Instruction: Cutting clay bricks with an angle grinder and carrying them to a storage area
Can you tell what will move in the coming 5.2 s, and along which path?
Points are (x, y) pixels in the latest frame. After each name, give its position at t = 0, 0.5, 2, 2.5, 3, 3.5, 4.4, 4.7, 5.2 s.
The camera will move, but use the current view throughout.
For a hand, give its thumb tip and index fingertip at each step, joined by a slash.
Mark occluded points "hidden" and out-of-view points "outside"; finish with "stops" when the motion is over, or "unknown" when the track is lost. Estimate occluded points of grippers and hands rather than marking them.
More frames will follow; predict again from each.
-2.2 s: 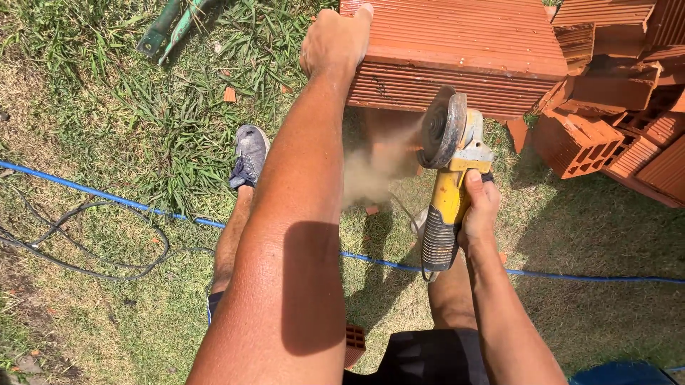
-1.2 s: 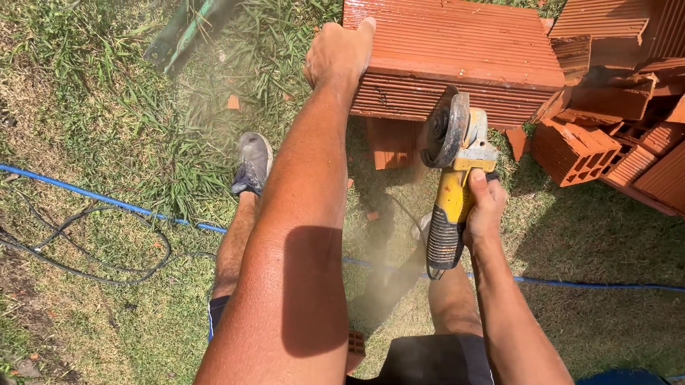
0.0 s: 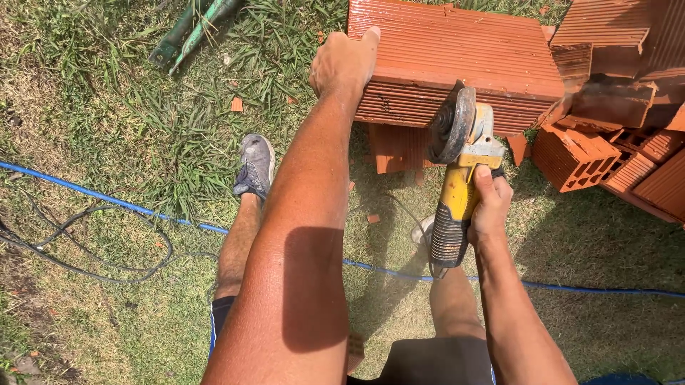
yellow angle grinder: (460, 178) (453, 182) (444, 228) (441, 225) (440, 223) (439, 219) (440, 210) (440, 209) (445, 196)
ribbed hollow clay brick: (455, 64) (454, 68) (430, 106) stops
left hand: (374, 26)/(354, 53) (373, 26)/(349, 46) (393, 237)/(372, 204) (442, 300)/(417, 249) (441, 293)/(417, 247) (441, 289)/(417, 245) (441, 283)/(416, 237) (441, 282)/(416, 236) (445, 269)/(428, 236)
right hand: (481, 169)/(483, 191) (473, 175)/(476, 197) (463, 220)/(451, 225) (458, 216)/(451, 227) (456, 210)/(449, 225) (456, 207)/(450, 222) (455, 194)/(450, 212) (454, 191)/(449, 209) (463, 177)/(454, 188)

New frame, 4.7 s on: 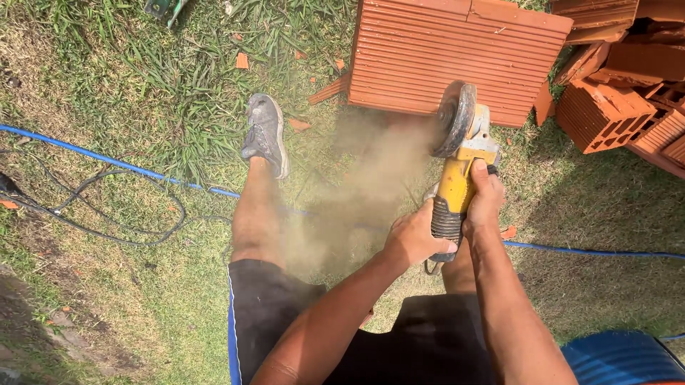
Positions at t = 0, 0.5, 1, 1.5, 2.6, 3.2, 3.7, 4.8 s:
yellow angle grinder: (458, 173) (465, 160) (468, 152) (470, 145) (475, 131) (485, 121) (487, 109) (482, 118)
left hand: (457, 247)/(432, 201) (462, 235)/(446, 201) (466, 232)/(448, 196) (471, 226)/(452, 196) (477, 212)/(459, 184) (485, 206)/(466, 177) (490, 196)/(470, 166) (487, 206)/(469, 175)
right hand: (474, 154)/(467, 173) (485, 139)/(474, 152) (488, 139)/(477, 151) (492, 131)/(481, 142) (494, 113)/(485, 127) (502, 99)/(492, 118) (502, 86)/(491, 103) (491, 94)/(484, 112)

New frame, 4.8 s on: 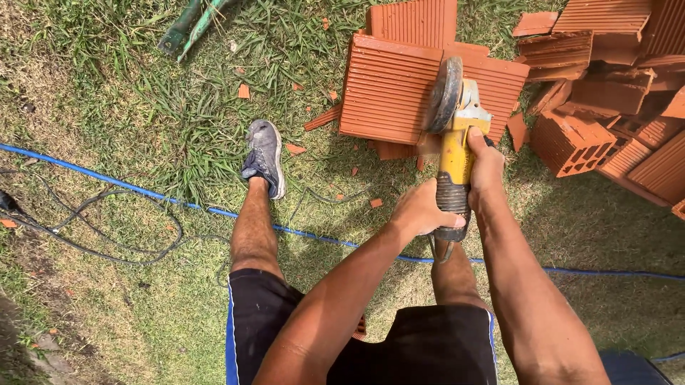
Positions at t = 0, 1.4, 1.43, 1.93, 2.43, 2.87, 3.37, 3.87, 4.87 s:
yellow angle grinder: (457, 147) (411, 231) (410, 231) (413, 233) (423, 244) (494, 232) (489, 219) (464, 239) (490, 230)
left hand: (462, 224)/(447, 196) (415, 299)/(397, 266) (414, 299)/(395, 261) (382, 327)/(370, 267) (397, 344)/(388, 282) (408, 312)/(398, 275) (382, 265)/(370, 249) (402, 283)/(394, 261) (261, 157)/(241, 144)
right hand: (464, 126)/(460, 141) (412, 221)/(418, 236) (409, 221)/(417, 234) (414, 236)/(408, 233) (413, 243)/(416, 241) (499, 226)/(491, 222) (500, 212)/(494, 220) (481, 242)/(482, 245) (504, 150)/(515, 163)

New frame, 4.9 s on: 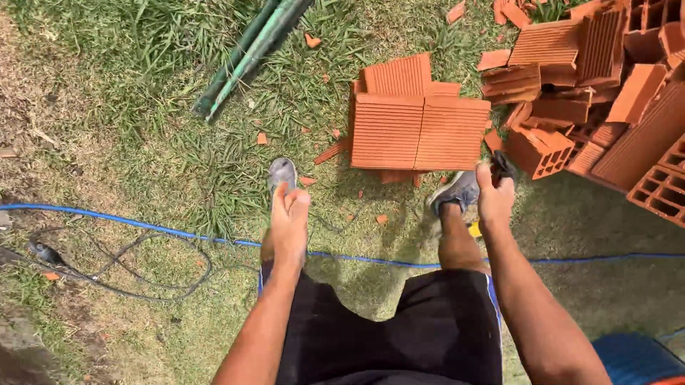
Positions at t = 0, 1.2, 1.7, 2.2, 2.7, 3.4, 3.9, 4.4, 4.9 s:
ribbed hollow clay brick: (420, 132) (417, 138) (419, 138) (448, 133) (443, 136) (443, 137) (449, 132) stops
left hand: (305, 194)/(284, 185) (371, 110)/(350, 110) (378, 110)/(359, 109) (405, 125)/(385, 125) (393, 139)/(370, 137) (397, 128)/(368, 130) (405, 122)/(373, 124) (416, 123)/(378, 126) (416, 134)/(377, 126)
right hand: (479, 166)/(490, 174) (477, 127)/(478, 145) (476, 125)/(477, 141) (499, 109)/(501, 117) (497, 113)/(504, 123) (499, 116)/(503, 128) (500, 108)/(510, 125) (492, 104)/(501, 115) (488, 106)/(498, 115)

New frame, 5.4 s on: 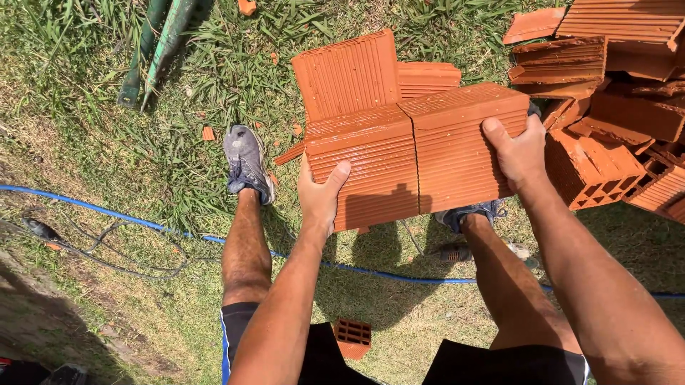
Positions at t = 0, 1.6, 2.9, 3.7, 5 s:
ribbed hollow clay brick: (415, 156) (523, 333) (425, 239) (422, 136) (417, 191)
right hand: (485, 119)/(510, 123) (625, 227)/(620, 189) (513, 211)/(521, 210) (605, 143)/(549, 103) (524, 151)/(509, 171)

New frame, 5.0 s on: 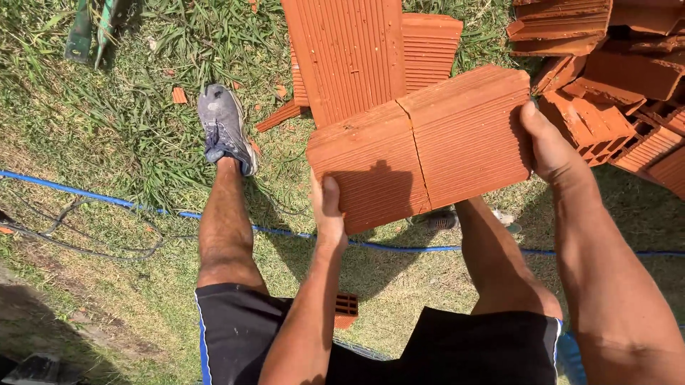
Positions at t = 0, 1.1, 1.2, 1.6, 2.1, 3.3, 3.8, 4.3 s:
ribbed hollow clay brick: (417, 150) (426, 120) (425, 105) (425, 114) (550, 342) (651, 178) outside outside
hollow clay brick half: hidden hidden hidden hidden hidden (128, 164) (230, 335) outside
left hand: (329, 169)/(319, 153) (338, 121)/(321, 106) (341, 129)/(314, 108) (347, 129)/(322, 113) (359, 257)/(333, 208) (172, 204)/(13, 138) unknown
right hand: (530, 104)/(511, 128) (517, 73)/(498, 66) (519, 68)/(496, 65) (508, 81)/(504, 68) outside (618, 205)/outside outside outside

